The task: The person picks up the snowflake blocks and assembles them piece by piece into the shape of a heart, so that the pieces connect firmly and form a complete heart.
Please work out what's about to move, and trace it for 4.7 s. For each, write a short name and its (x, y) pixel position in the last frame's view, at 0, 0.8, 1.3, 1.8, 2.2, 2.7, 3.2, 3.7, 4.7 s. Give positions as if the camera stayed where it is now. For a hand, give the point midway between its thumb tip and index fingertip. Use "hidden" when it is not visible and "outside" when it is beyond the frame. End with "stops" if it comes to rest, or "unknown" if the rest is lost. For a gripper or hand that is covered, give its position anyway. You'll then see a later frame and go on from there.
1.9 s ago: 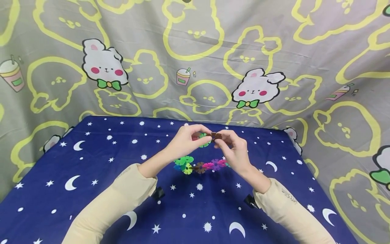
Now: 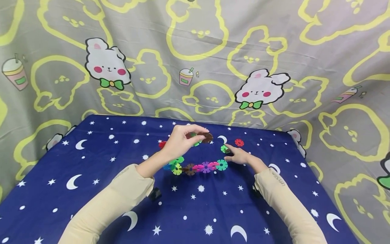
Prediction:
light green snowflake block: (225, 148) (233, 161) (228, 142) (220, 142) stops
left hand: (207, 135) (207, 136) (209, 137) (211, 141) (211, 139) (210, 139) (209, 139) (210, 139) (215, 140)
right hand: (225, 152) (234, 161) (228, 139) (221, 138) (222, 137) (221, 140) (218, 140) (216, 139) (225, 137)

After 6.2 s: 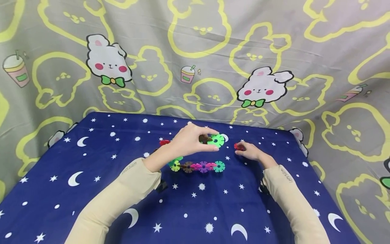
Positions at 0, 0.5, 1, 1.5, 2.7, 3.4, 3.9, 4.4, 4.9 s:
multicolored snowflake block chain: (192, 159) (192, 159) (192, 159) (192, 160) (189, 158) (210, 93) (207, 85) (205, 94) (214, 96)
light green snowflake block: (218, 140) (217, 142) (215, 139) (215, 140) (219, 145) (251, 121) (248, 124) (223, 138) (220, 141)
red snowflake block: (238, 146) (238, 159) (237, 143) (229, 140) (228, 143) (254, 131) (246, 133) (216, 148) (211, 149)
left hand: (220, 143) (220, 145) (218, 141) (217, 142) (223, 147) (178, 107) (192, 118) (199, 124) (199, 123)
right hand: (237, 150) (237, 161) (238, 144) (230, 138) (226, 143) (257, 128) (251, 129) (216, 145) (211, 151)

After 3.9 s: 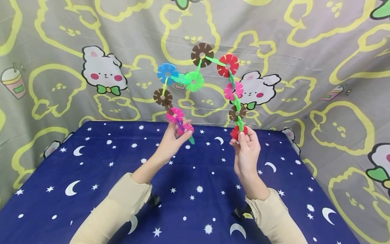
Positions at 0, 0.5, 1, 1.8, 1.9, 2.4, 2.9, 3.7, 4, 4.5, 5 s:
multicolored snowflake block chain: (200, 89) (198, 98) (206, 100) (218, 97) (218, 97) (215, 98) (210, 94) (210, 91) (215, 92) (213, 94) (212, 96)
light green snowflake block: (240, 124) (217, 139) (214, 141) (217, 145) (218, 144) (216, 141) (215, 136) (214, 132) (218, 134) (216, 135) (216, 138)
red snowflake block: (238, 133) (211, 148) (206, 150) (206, 150) (207, 150) (208, 149) (208, 144) (207, 139) (210, 142) (208, 143) (207, 147)
left hand: (187, 121) (194, 127) (193, 125) (188, 125) (192, 125) (196, 126) (191, 123) (193, 116) (195, 119) (193, 117) (196, 122)
right hand: (243, 129) (211, 146) (207, 152) (208, 152) (209, 152) (209, 150) (210, 144) (211, 142) (212, 143) (210, 143) (208, 148)

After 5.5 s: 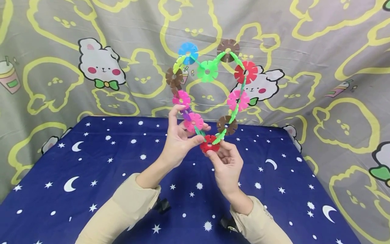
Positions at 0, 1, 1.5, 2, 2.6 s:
multicolored snowflake block chain: (208, 94) (209, 97) (212, 105) (210, 119) (202, 136)
light green snowflake block: (219, 136) (216, 138) (215, 144) (212, 147) (206, 155)
red snowflake block: (210, 145) (206, 145) (206, 150) (204, 153) (200, 160)
left hand: (194, 122) (195, 123) (198, 128) (198, 131) (193, 143)
right hand: (211, 145) (227, 137) (224, 133) (220, 138) (210, 146)

